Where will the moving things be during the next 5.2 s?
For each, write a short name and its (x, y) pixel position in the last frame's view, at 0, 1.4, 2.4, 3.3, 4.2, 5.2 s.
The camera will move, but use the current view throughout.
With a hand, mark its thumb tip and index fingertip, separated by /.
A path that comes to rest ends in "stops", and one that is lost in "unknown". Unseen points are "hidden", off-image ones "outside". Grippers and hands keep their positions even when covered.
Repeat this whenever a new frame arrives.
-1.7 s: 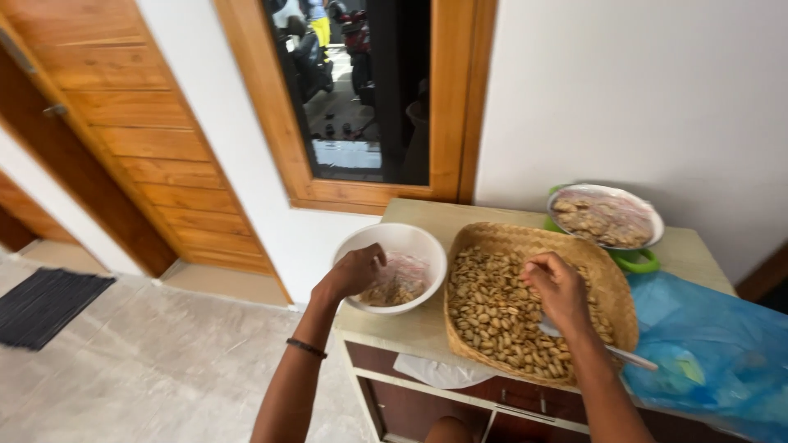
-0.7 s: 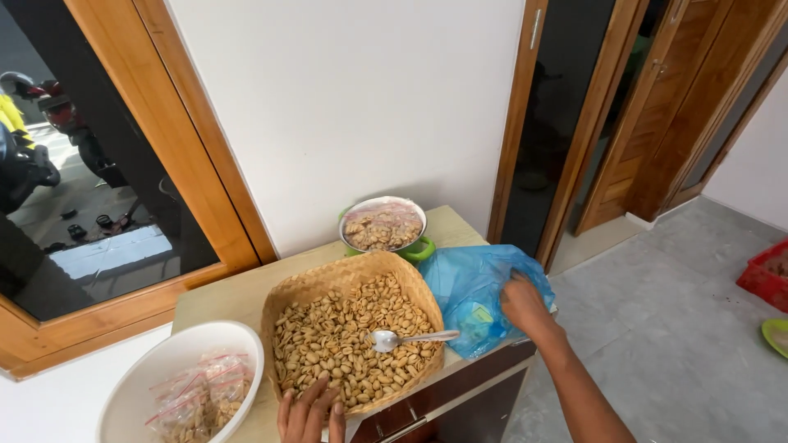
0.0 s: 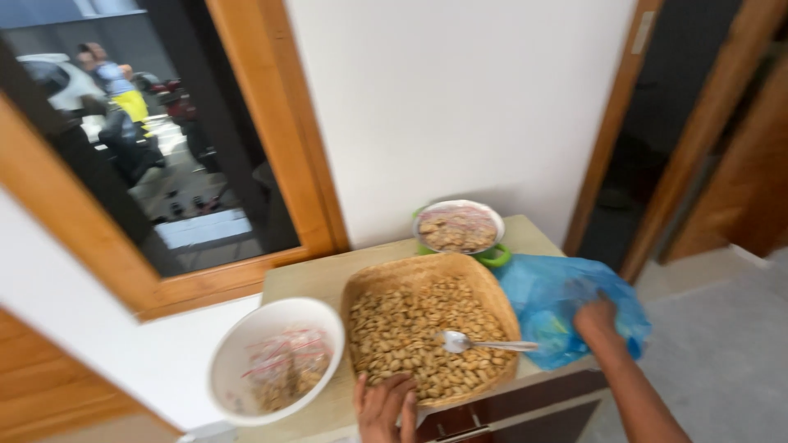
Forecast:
small clear zip bag: hidden (594, 297) (410, 290) (410, 313) (418, 327) (419, 324)
left hand: (409, 393)/(415, 383) (408, 383)/(416, 380) (393, 300)/(378, 274) (400, 299)/(406, 313) (409, 313)/(413, 319) (410, 311)/(414, 318)
right hand: (568, 287)/(567, 277) (614, 292)/(611, 296) (423, 284)/(421, 287) (419, 307)/(409, 302) (423, 317)/(414, 315) (424, 318)/(414, 317)

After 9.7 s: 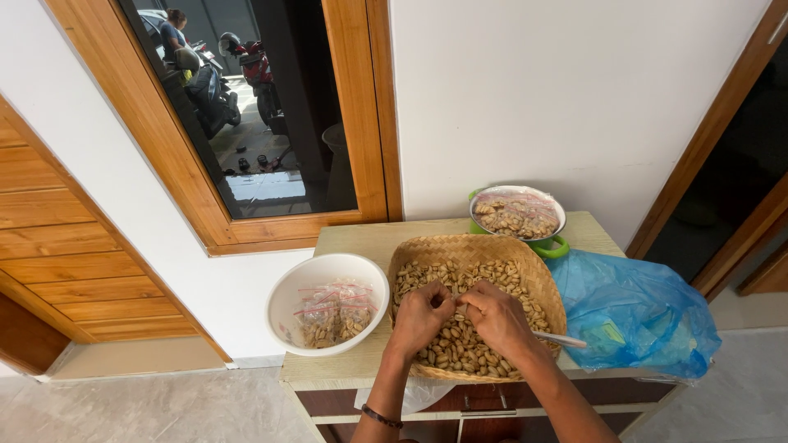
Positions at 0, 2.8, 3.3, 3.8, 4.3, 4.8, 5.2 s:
metal spoon: (545, 336) (545, 336) (535, 326) (498, 304) (504, 296) (511, 274) (497, 276)
small clear zip bag: (458, 304) (439, 287) (438, 287) (438, 287) (441, 288) (443, 289) (456, 296)
left hand: (451, 296)/(452, 303) (459, 295)/(445, 260) (457, 293)/(445, 259) (459, 296)/(443, 262) (460, 295)/(442, 260) (465, 303)/(446, 261) (467, 314)/(456, 272)
right hand: (472, 297)/(462, 299) (630, 393)/(617, 407) (564, 325)/(565, 325) (507, 295)/(499, 303) (549, 284)/(530, 294) (560, 244)/(543, 257) (524, 248)/(513, 263)

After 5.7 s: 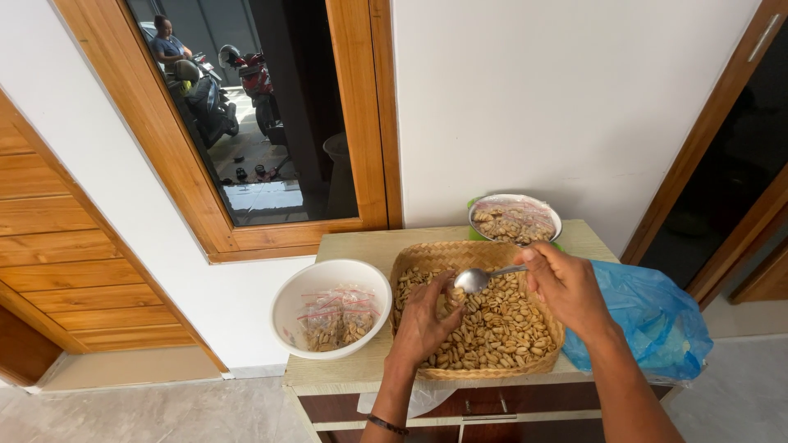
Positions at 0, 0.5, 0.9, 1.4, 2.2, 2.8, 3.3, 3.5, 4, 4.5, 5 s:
metal spoon: (497, 273) (488, 310) (506, 288) (513, 298) (537, 332) stops
small clear zip bag: (451, 299) (436, 290) (439, 290) (442, 293) (451, 298) (447, 298) (463, 314) stops
left hand: (462, 311)/(451, 274) (452, 296)/(431, 260) (454, 305)/(437, 264) (455, 305)/(440, 266) (458, 307)/(452, 275) (457, 306)/(449, 274) (468, 317)/(459, 307) (453, 301)/(458, 300) (466, 307)/(461, 286) (464, 306)/(464, 297) (463, 302)/(464, 301)
right hand: (529, 253)/(517, 266) (509, 287)/(497, 303) (551, 269)/(532, 282) (538, 290)/(527, 296) (458, 300)/(462, 305) (454, 303)/(452, 298) (468, 297)/(462, 299) (472, 295)/(464, 297) (475, 297)/(467, 286) (474, 298)/(465, 289) (469, 302)/(465, 303)

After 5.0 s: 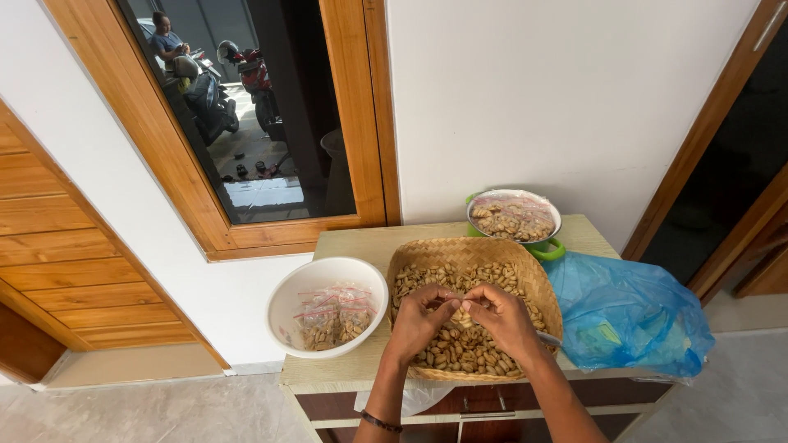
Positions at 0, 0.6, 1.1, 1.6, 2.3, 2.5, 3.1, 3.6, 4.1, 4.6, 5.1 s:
small clear zip bag: (462, 314) (460, 317) (459, 315) (461, 313) (464, 313) (463, 310) (364, 290) (357, 306) (364, 314) (361, 317) (357, 320)
left hand: (460, 300)/(461, 298) (457, 300)/(458, 298) (456, 297)/(457, 301) (456, 298)/(457, 302) (455, 298)/(454, 301) (453, 296)/(451, 301) (358, 278)/(363, 278) (344, 310)/(346, 306) (361, 326)/(361, 321) (396, 298)/(394, 285) (481, 328)/(474, 306)
right hand: (467, 299)/(463, 300) (471, 297)/(464, 302) (466, 306)/(462, 304) (467, 307)/(465, 307) (476, 304)/(476, 306) (481, 302)/(479, 300) (493, 344)/(492, 331) (491, 344)/(490, 332) (489, 344)/(487, 335) (631, 325)/(617, 315) (584, 301)/(580, 283)

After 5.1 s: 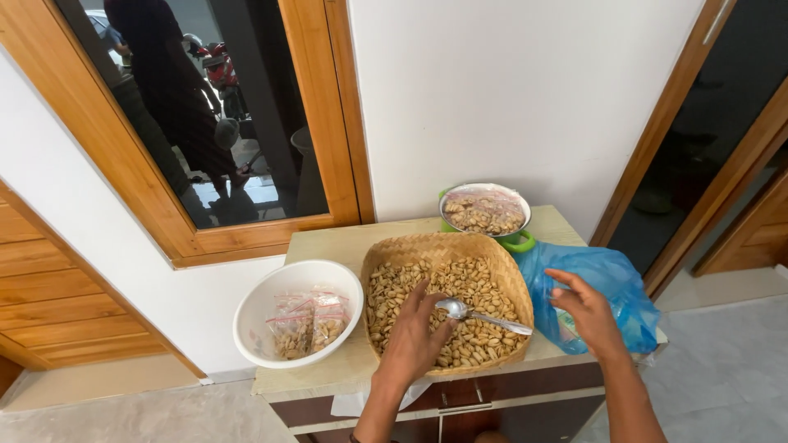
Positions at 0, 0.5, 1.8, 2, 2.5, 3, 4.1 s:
small clear zip bag: hidden hidden (596, 293) (596, 295) (469, 320) (471, 317) (441, 307)
left hand: (455, 322)/(448, 299) (455, 326)/(446, 303) (453, 324)/(446, 308) (453, 324)/(445, 309) (466, 338)/(462, 303) (454, 328)/(453, 318) (444, 315)/(448, 318)
right hand: (555, 289)/(550, 272) (554, 292)/(554, 282) (603, 282)/(605, 293) (610, 288)/(614, 288) (478, 312)/(476, 314) (471, 312)/(468, 297) (450, 312)/(438, 304)

